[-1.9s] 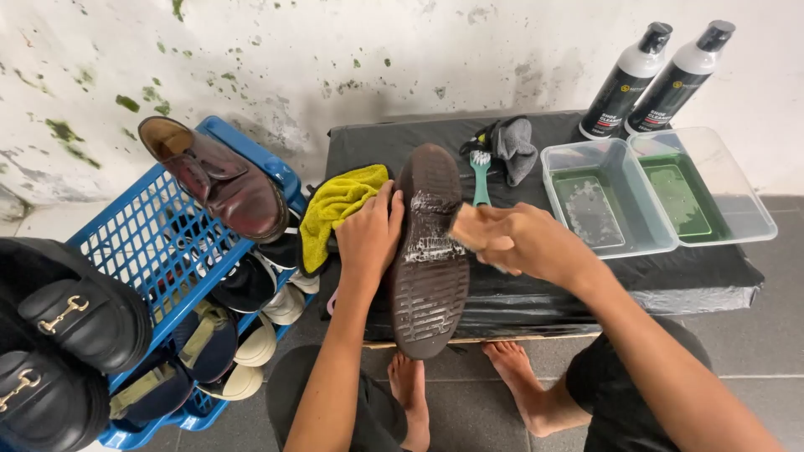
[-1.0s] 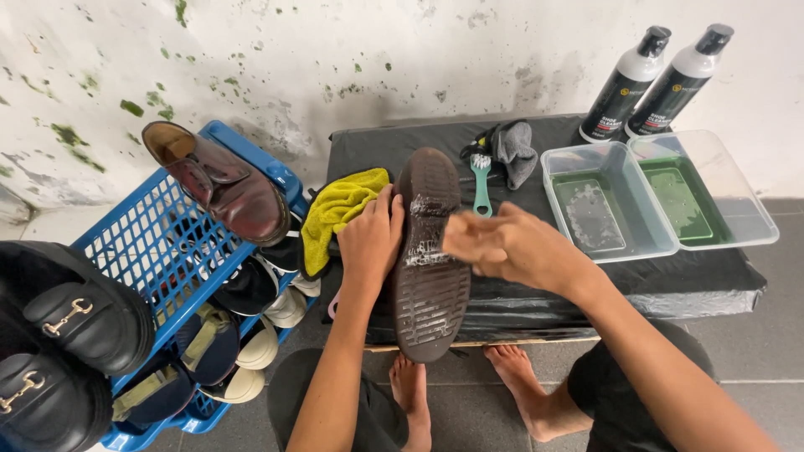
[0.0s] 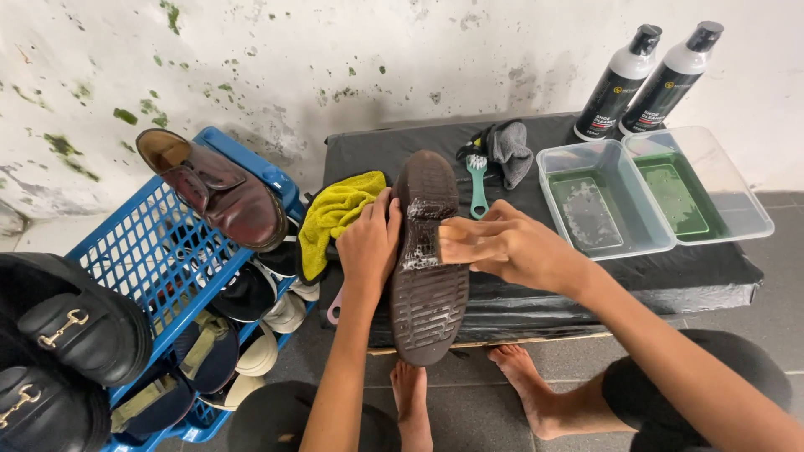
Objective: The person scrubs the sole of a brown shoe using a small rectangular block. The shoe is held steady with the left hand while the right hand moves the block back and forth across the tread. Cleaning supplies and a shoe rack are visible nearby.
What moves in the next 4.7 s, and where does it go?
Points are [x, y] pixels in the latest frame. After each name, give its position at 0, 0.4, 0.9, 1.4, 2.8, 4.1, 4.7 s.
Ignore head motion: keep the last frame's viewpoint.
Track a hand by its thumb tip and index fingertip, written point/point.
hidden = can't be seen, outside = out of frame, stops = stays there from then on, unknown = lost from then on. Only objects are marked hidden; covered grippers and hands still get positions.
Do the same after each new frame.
small wooden block brush: [464, 242] [457, 238] [451, 234] [435, 242] [432, 240] [441, 228] [434, 241]
right hand: [463, 269]/[444, 258] [459, 265]/[444, 263] [455, 256]/[438, 250] [417, 269]/[408, 239] [413, 262]/[408, 250] [426, 247]/[414, 230] [430, 275]/[414, 253]

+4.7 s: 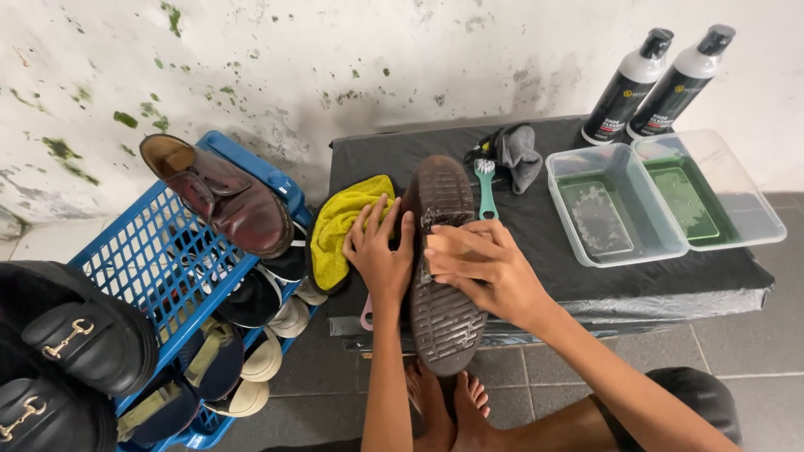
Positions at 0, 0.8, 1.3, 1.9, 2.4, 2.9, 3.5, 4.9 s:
small wooden block brush: [450, 251] [443, 268] [443, 260] [445, 249] [442, 238] [445, 246] [433, 253] [469, 229]
right hand: [445, 285]/[430, 264] [436, 293]/[423, 293] [424, 276]/[419, 256] [417, 274]/[421, 245] [404, 253]/[422, 238] [432, 266]/[421, 233] [418, 274]/[411, 255] [448, 241]/[464, 246]

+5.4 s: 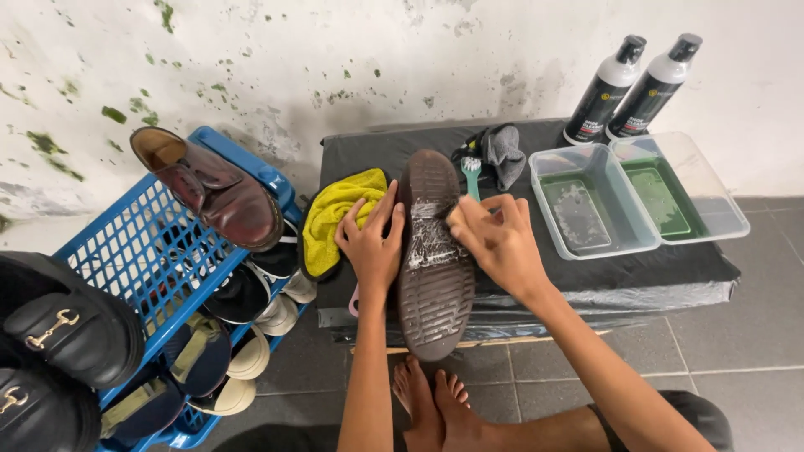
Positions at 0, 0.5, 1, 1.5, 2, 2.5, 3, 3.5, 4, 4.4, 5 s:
small wooden block brush: [471, 221] [440, 245] [427, 251] [428, 250] [432, 250] [439, 241] [451, 240] [455, 239] [455, 241] [434, 240] [426, 245]
right hand: [454, 231]/[464, 224] [425, 268]/[431, 267] [433, 278]/[420, 283] [422, 271]/[407, 259] [424, 275]/[422, 269] [431, 264]/[423, 258] [440, 262]/[428, 250] [443, 257]/[428, 240] [439, 269]/[435, 258] [427, 257]/[412, 261] [409, 266]/[411, 261]

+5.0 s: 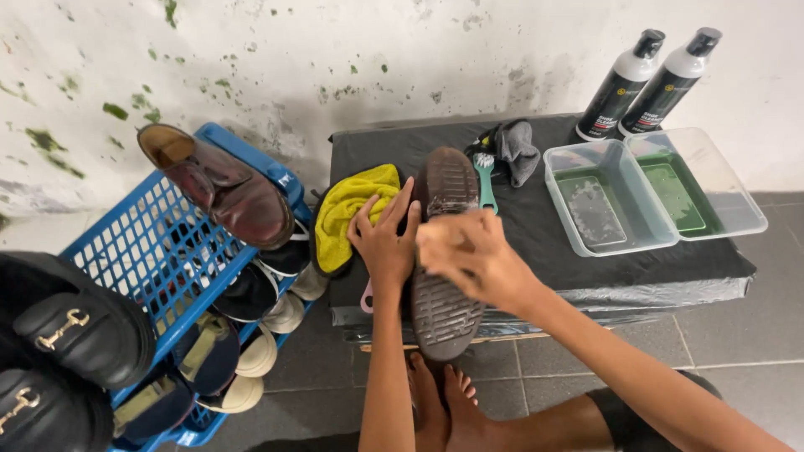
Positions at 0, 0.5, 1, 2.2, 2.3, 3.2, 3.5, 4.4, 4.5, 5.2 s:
small wooden block brush: [442, 245] [445, 232] [458, 235] [449, 229] [443, 254] [467, 247] [469, 243] [457, 218] [449, 255] [456, 258]
right hand: [425, 266]/[427, 261] [421, 254]/[436, 250] [431, 248]/[446, 250] [424, 244]/[444, 235] [417, 283]/[424, 268] [449, 264]/[455, 247] [451, 255]/[460, 240] [450, 244]/[451, 218] [435, 273]/[439, 251] [434, 282]/[445, 249]

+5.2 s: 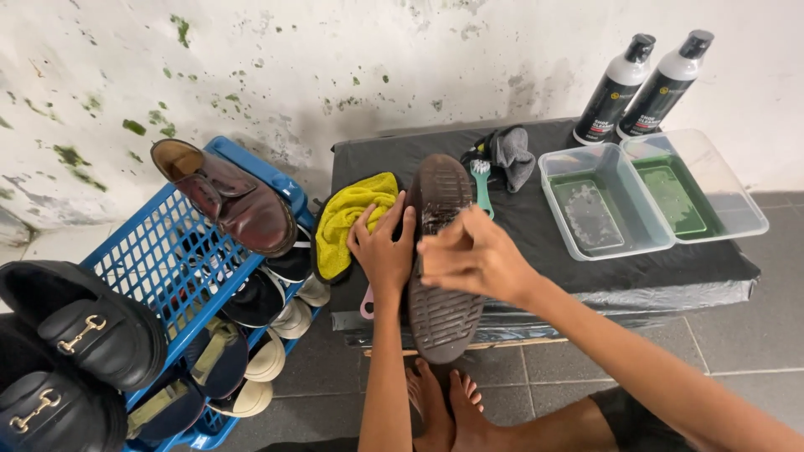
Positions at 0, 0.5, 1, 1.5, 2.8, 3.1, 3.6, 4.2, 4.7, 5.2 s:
small wooden block brush: [446, 259] [449, 247] [439, 221] [442, 252] [447, 228] [451, 232] [461, 242] [457, 227] [459, 222] [460, 233]
right hand: [426, 283]/[435, 251] [428, 262]/[443, 233] [417, 239]/[432, 208] [426, 267]/[438, 235] [428, 252]/[422, 226] [434, 259]/[428, 234] [460, 267]/[446, 254] [463, 248]/[438, 220] [467, 237]/[455, 223] [473, 254]/[480, 251]

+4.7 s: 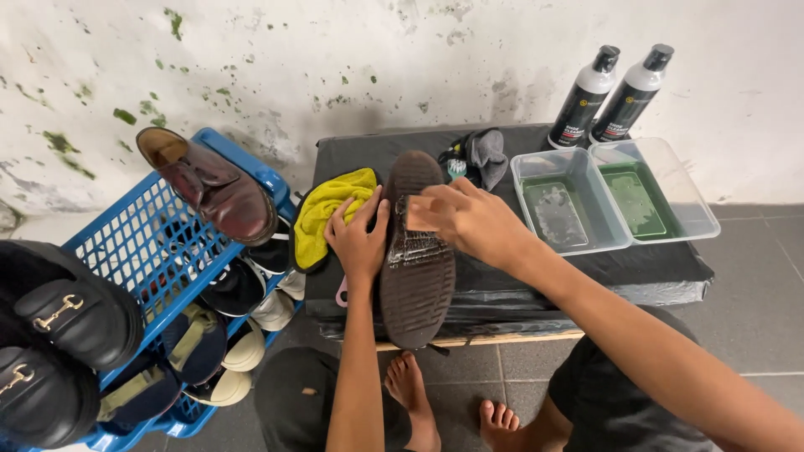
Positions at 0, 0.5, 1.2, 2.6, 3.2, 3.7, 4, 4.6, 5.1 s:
small wooden block brush: [431, 213] [432, 224] [431, 228] [424, 218] [430, 216] [430, 211] [427, 208] [428, 206] [419, 227]
left hand: [386, 201]/[380, 184] [384, 200]/[378, 184] [388, 196]/[380, 183] [387, 209]/[383, 176] [393, 229]/[381, 182] [394, 241]/[380, 184] stops
right hand: [438, 228]/[428, 214] [443, 244]/[450, 241] [427, 256]/[422, 227] [438, 238]/[420, 218] [444, 238]/[427, 223] [439, 234]/[429, 225] [436, 233]/[423, 220] [440, 228]/[427, 215] [432, 251]/[420, 236]

